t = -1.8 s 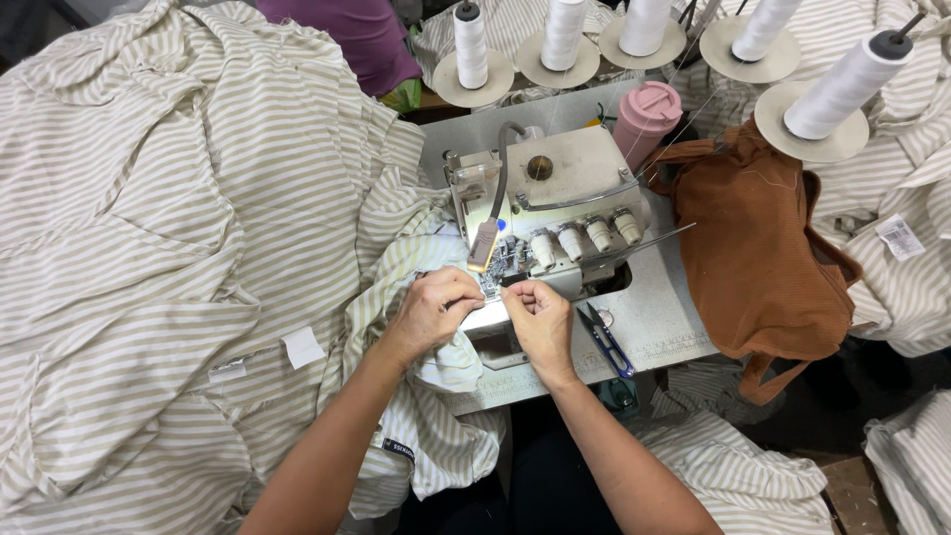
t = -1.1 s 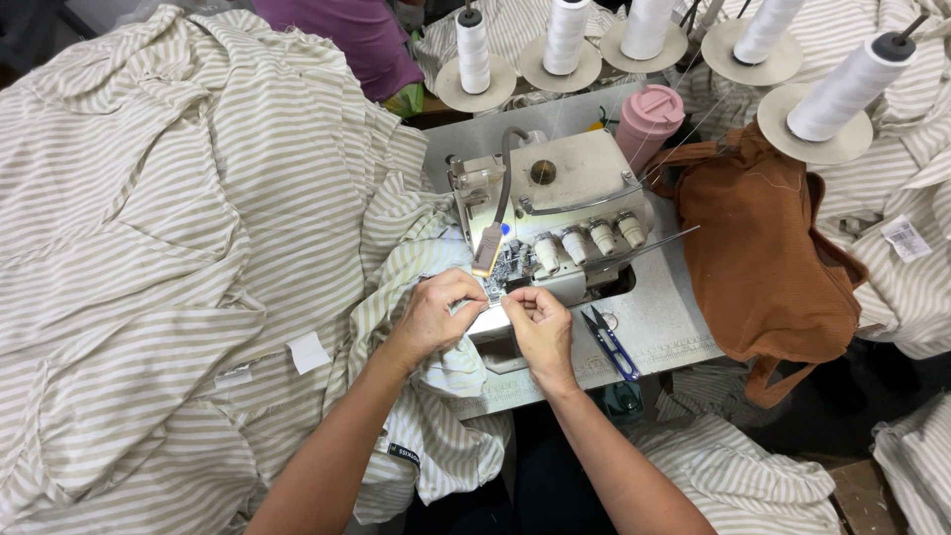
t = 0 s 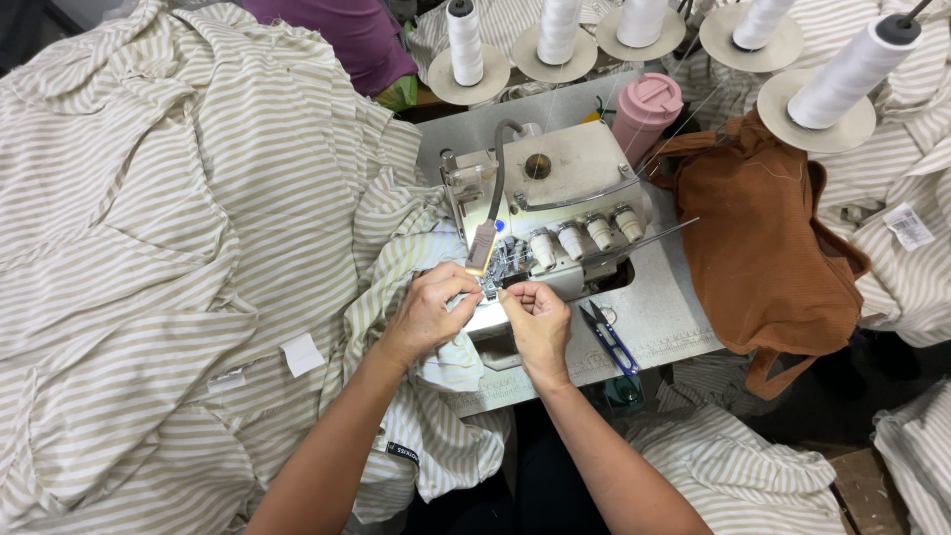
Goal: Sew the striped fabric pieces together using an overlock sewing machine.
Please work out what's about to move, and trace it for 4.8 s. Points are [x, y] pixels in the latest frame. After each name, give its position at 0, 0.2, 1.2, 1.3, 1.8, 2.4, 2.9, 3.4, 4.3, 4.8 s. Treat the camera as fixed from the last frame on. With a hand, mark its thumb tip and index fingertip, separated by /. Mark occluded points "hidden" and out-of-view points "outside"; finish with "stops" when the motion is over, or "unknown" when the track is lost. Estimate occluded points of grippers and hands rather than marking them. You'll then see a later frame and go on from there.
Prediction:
blue thread snips: [611, 337] [611, 337] [611, 337] [611, 337] [611, 337] [608, 334] [620, 355] [614, 349] [603, 339] [603, 339]
beige striped garment: [422, 367] [422, 367] [422, 367] [422, 367] [422, 367] [422, 367] [422, 367] [422, 367] [400, 366] [372, 381]
left hand: [478, 294]/[480, 293] [477, 294]/[479, 293] [479, 296]/[482, 293] [480, 294]/[483, 294] [482, 295]/[482, 297] [478, 284]/[482, 286] [443, 266]/[451, 263] [423, 255]/[422, 256] [365, 365]/[372, 349] [345, 446]/[358, 449]
right hand: [503, 293]/[508, 291] [503, 292]/[508, 290] [507, 291]/[510, 288] [508, 290]/[511, 287] [536, 305]/[534, 298] [600, 351]/[615, 338] [638, 372]/[628, 367] [476, 287]/[477, 261] [531, 342]/[524, 333] [380, 423]/[392, 428]

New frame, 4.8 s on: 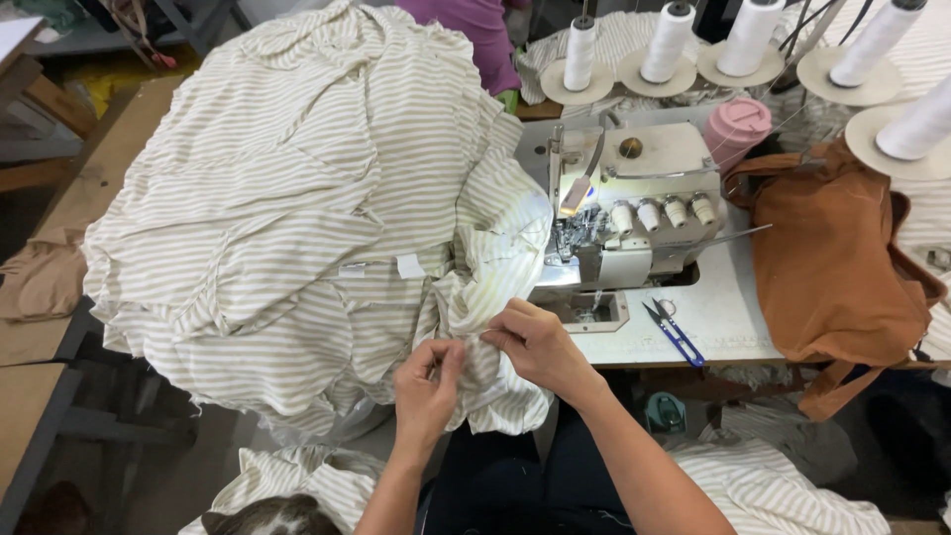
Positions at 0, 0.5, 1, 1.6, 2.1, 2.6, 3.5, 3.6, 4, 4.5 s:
beige striped garment: [490, 297] [498, 316] [516, 301] [516, 301] [519, 301] [530, 315] [539, 299] [535, 296] [545, 307] [555, 339]
left hand: [457, 347]/[463, 355] [449, 353]/[450, 348] [561, 437]/[556, 415] [457, 346]/[451, 338] [470, 313]/[474, 321] [534, 364]/[538, 364] [560, 326]/[578, 293] [538, 335]/[558, 297] [543, 344]/[558, 320] [561, 333]/[568, 336]
right hand: [488, 335]/[496, 341] [532, 334]/[527, 341] [519, 428]/[544, 426] [629, 380]/[614, 376] [508, 374]/[542, 304] [622, 379]/[611, 361] [584, 337]/[593, 306] [574, 320]/[578, 320] [589, 340]/[594, 328] [582, 370]/[580, 361]

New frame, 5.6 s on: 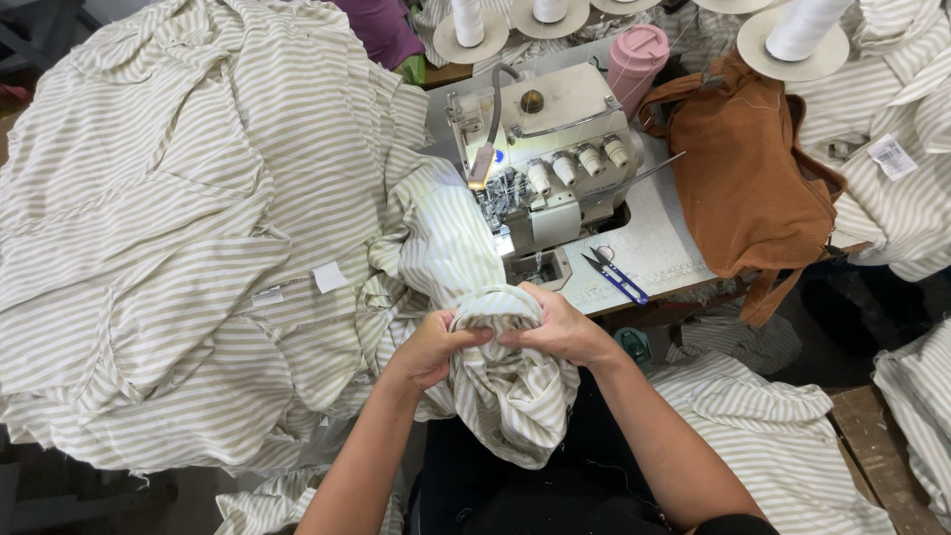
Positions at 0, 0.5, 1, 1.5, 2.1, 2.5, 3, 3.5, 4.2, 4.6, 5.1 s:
left hand: [493, 332]/[496, 318] [507, 342]/[496, 330] [499, 335]/[501, 324] [501, 346]/[504, 327] [515, 347]/[513, 336] [509, 350]/[501, 346] [519, 359]/[514, 331] [529, 339]/[524, 336] [522, 338]/[523, 335] stops
right hand: [483, 346]/[496, 320] [500, 328]/[494, 313] [503, 321]/[504, 308] [510, 321]/[514, 306] [514, 333]/[516, 314] [502, 338]/[503, 321] [526, 331]/[526, 320] [547, 356]/[557, 343] [537, 351]/[548, 334] [525, 352]/[530, 328] [528, 348]/[530, 333]

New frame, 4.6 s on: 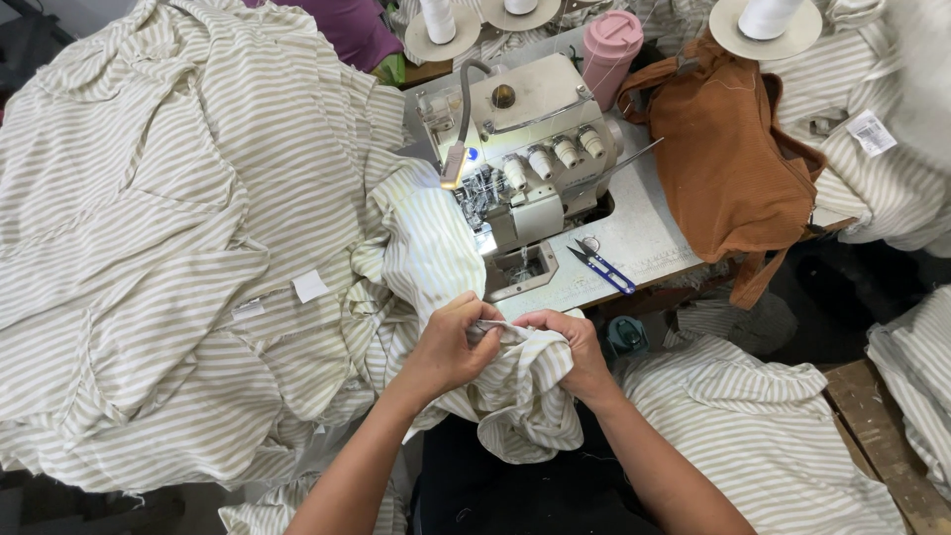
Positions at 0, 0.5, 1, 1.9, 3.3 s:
left hand: [500, 333]/[500, 330] [502, 335]/[505, 331] [501, 337]/[503, 333] [493, 367]/[508, 330] [501, 358]/[496, 331]

